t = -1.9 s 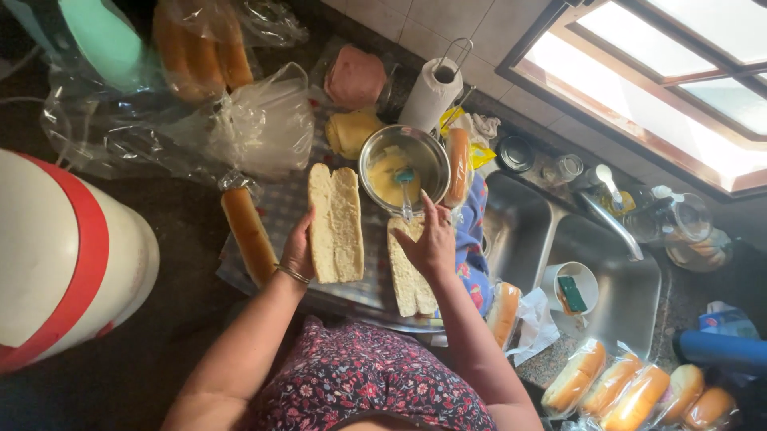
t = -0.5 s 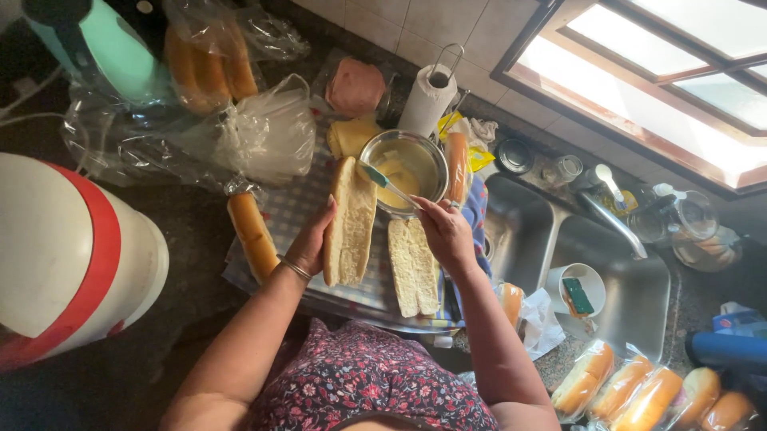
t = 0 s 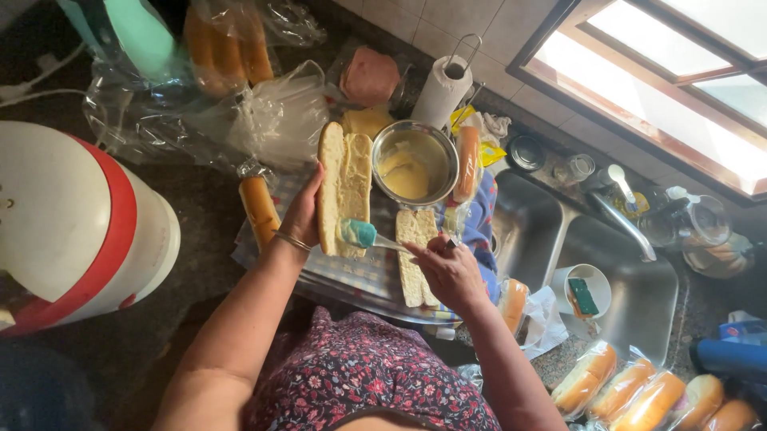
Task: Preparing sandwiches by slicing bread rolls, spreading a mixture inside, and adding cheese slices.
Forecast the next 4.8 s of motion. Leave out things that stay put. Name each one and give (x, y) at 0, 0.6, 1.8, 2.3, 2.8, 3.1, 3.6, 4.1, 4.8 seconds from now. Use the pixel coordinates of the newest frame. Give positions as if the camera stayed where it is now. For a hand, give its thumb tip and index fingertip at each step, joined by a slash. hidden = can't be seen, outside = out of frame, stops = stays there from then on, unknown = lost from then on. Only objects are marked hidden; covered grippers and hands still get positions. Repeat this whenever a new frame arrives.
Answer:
split bread roll: (344, 192) (333, 195) (334, 202) (356, 201) (328, 178) (322, 186) (328, 194) (356, 194) (358, 180)
teal spatula with clear handle: (374, 239) (396, 210) (405, 183) (376, 185) (367, 262) (427, 177) (400, 185) (387, 185) (387, 201)
left hand: (322, 161)/(346, 161) (309, 164)/(337, 162) (319, 171)/(342, 174) (334, 175)/(356, 177) (291, 154)/(325, 144) (293, 159)/(316, 152) (302, 168)/(325, 167) (331, 166)/(354, 166) (327, 151)/(347, 147)
right hand: (416, 256)/(405, 245) (433, 231)/(429, 217) (427, 200)/(422, 200) (405, 213)/(400, 197) (408, 291)/(398, 277) (430, 209)/(442, 190) (415, 188)/(417, 203) (415, 209)/(410, 202) (419, 241)/(416, 222)

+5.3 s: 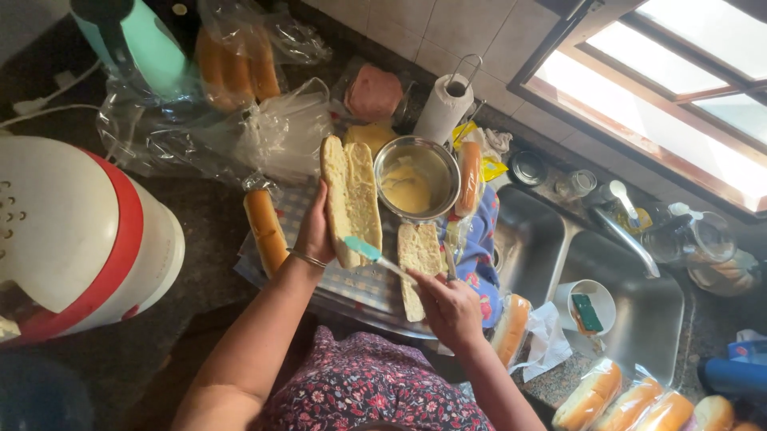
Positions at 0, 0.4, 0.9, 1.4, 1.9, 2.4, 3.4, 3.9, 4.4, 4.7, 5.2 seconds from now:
split bread roll: (351, 201) (362, 216) (348, 215) (336, 214) (344, 223) (361, 222) stops
long bread roll: (266, 233) (266, 233) (266, 233) (266, 233) (266, 233) (266, 233) (277, 255) (351, 291) (343, 297) (292, 287) (278, 275)
teal spatula with clear handle: (378, 257) (372, 192) (381, 204) (396, 239) (434, 198) (437, 199) (410, 202) stops
black-handled knife: (453, 286) (453, 286) (453, 286) (453, 286) (453, 286) (453, 286) (471, 278) (406, 250) (363, 236) (329, 241) (308, 257)
left hand: (321, 176)/(344, 170) (338, 191)/(360, 186) (333, 190)/(348, 185) (315, 188)/(335, 189) (330, 196)/(341, 204) (349, 200)/(348, 209) (284, 243)/(260, 235) (350, 248)/(332, 227) (368, 257)/(349, 224) (327, 238)/(312, 200) (313, 228)/(313, 213)
right hand: (417, 288)/(410, 274) (402, 230)/(395, 212) (414, 233)/(406, 220) (430, 262)/(423, 250) (445, 208)/(445, 200) (455, 219)/(481, 209) (475, 304)/(475, 302) (423, 287)/(422, 261) (388, 272)/(382, 246) (361, 283)/(353, 256) (339, 288)/(328, 256)

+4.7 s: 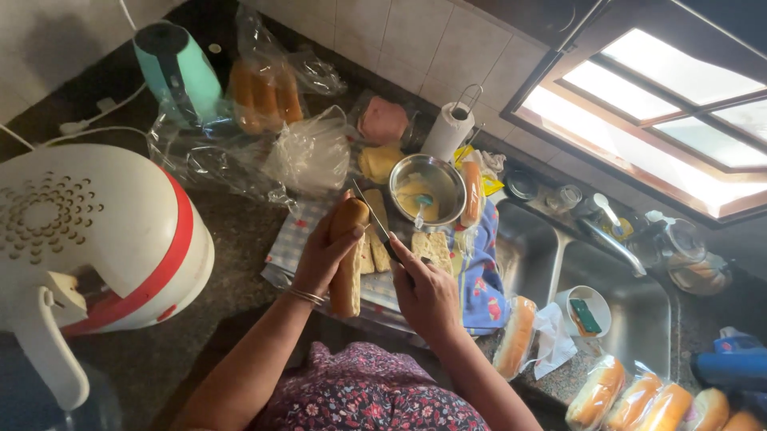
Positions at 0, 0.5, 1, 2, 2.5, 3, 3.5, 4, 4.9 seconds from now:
long bread roll: (348, 257) (337, 250) (355, 229) (339, 211) (341, 200) (344, 208) (347, 205) (345, 200) (319, 184)
black-handled knife: (375, 221) (357, 234) (369, 213) (356, 222) (363, 221) (373, 235) (376, 239) (375, 243) (370, 239)
left hand: (365, 228)/(347, 199) (351, 220)/(346, 211) (365, 192)/(362, 191) (344, 173)/(339, 176) (350, 177)/(337, 163) (341, 184)/(333, 179) (360, 186)/(339, 179) (355, 177)/(340, 173) (327, 169)/(307, 168)
right hand: (395, 266)/(390, 240) (377, 270)/(369, 240) (380, 243)/(372, 214) (375, 260)/(364, 234) (377, 254)/(367, 225) (388, 275)/(376, 247) (392, 278)/(375, 251) (383, 273)/(371, 245) (389, 280)/(375, 257)

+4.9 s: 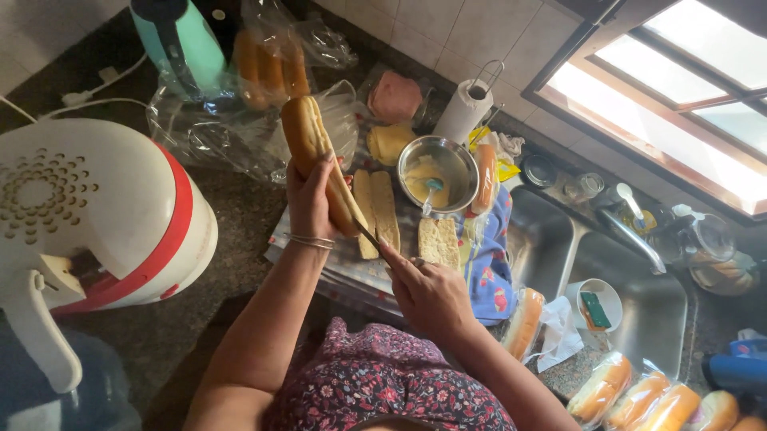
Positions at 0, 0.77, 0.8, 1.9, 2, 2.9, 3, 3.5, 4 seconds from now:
long bread roll: (321, 168) (324, 172) (327, 175) (349, 203) (367, 209) (383, 233) (378, 232) (377, 235) (379, 225)
black-handled knife: (369, 238) (366, 239) (366, 239) (476, 260) (473, 264) (494, 238) stops
left hand: (331, 151)/(311, 148) (326, 155)/(315, 157) (327, 156)/(316, 157) (356, 190)/(339, 184) (371, 198)/(359, 191) (372, 213)/(392, 207) (367, 211)/(390, 203) (363, 213)/(384, 206) (369, 204)/(384, 201)
right hand: (393, 272)/(378, 247) (384, 270)/(373, 244) (385, 270)/(373, 245) (481, 289)/(481, 270) (469, 293)/(473, 276) (405, 231)/(406, 209) (413, 225)/(413, 207) (443, 208)/(447, 197) (444, 197)/(440, 200)

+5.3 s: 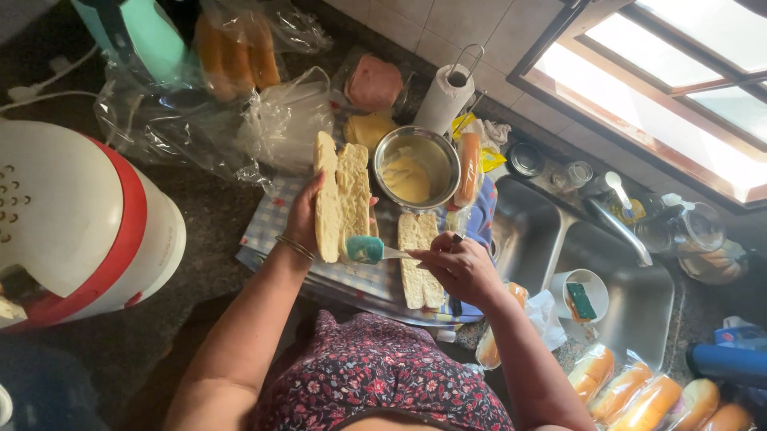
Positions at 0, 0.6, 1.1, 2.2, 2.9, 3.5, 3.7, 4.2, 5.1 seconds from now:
long bread roll: (342, 198) (346, 205) (340, 210) (349, 195) (325, 186) (336, 199) (343, 196) (354, 179) (333, 183)
teal spatula with clear handle: (382, 251) (412, 172) (402, 187) (365, 194) (426, 191) (409, 180) (413, 178) (377, 197) (374, 255)
left hand: (326, 171)/(355, 172) (330, 179)/(360, 179) (309, 177)/(347, 173) (321, 163)/(361, 165) (287, 158)/(321, 147) (305, 171)/(334, 162) (314, 172)/(341, 164) (324, 142)/(346, 135) (299, 153)/(331, 142)
right hand: (422, 261)/(415, 255) (441, 190)/(437, 178) (415, 194)/(415, 201) (402, 221)/(395, 207) (448, 210)/(447, 204) (430, 185)/(428, 179) (432, 187)/(434, 185) (411, 222)/(407, 206) (416, 267)/(409, 259)

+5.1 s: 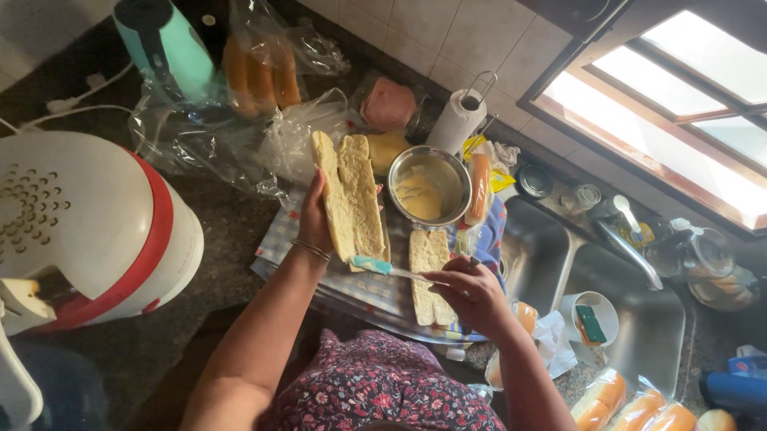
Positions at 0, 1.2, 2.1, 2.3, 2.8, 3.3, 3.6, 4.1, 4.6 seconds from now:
long bread roll: (350, 199) (358, 216) (318, 232) (308, 247) (309, 242) (307, 248) (304, 241) stops
teal spatula with clear handle: (388, 269) (398, 219) (438, 202) (437, 200) (427, 206) stops
left hand: (319, 169)/(349, 159) (326, 179)/(356, 173) (287, 201)/(308, 192) (289, 221)/(303, 214) (303, 214)/(299, 225) (293, 233)/(282, 230) (285, 232)/(275, 219) (368, 182)/(364, 168) (383, 152)/(362, 140)
right hand: (429, 282)/(424, 274) (434, 252)/(428, 241) (459, 229)/(457, 215) (444, 206)/(448, 199) (453, 248)/(460, 240) (465, 313)/(469, 305) (469, 324)/(475, 312) (457, 317)/(469, 313) (460, 313)/(470, 312)

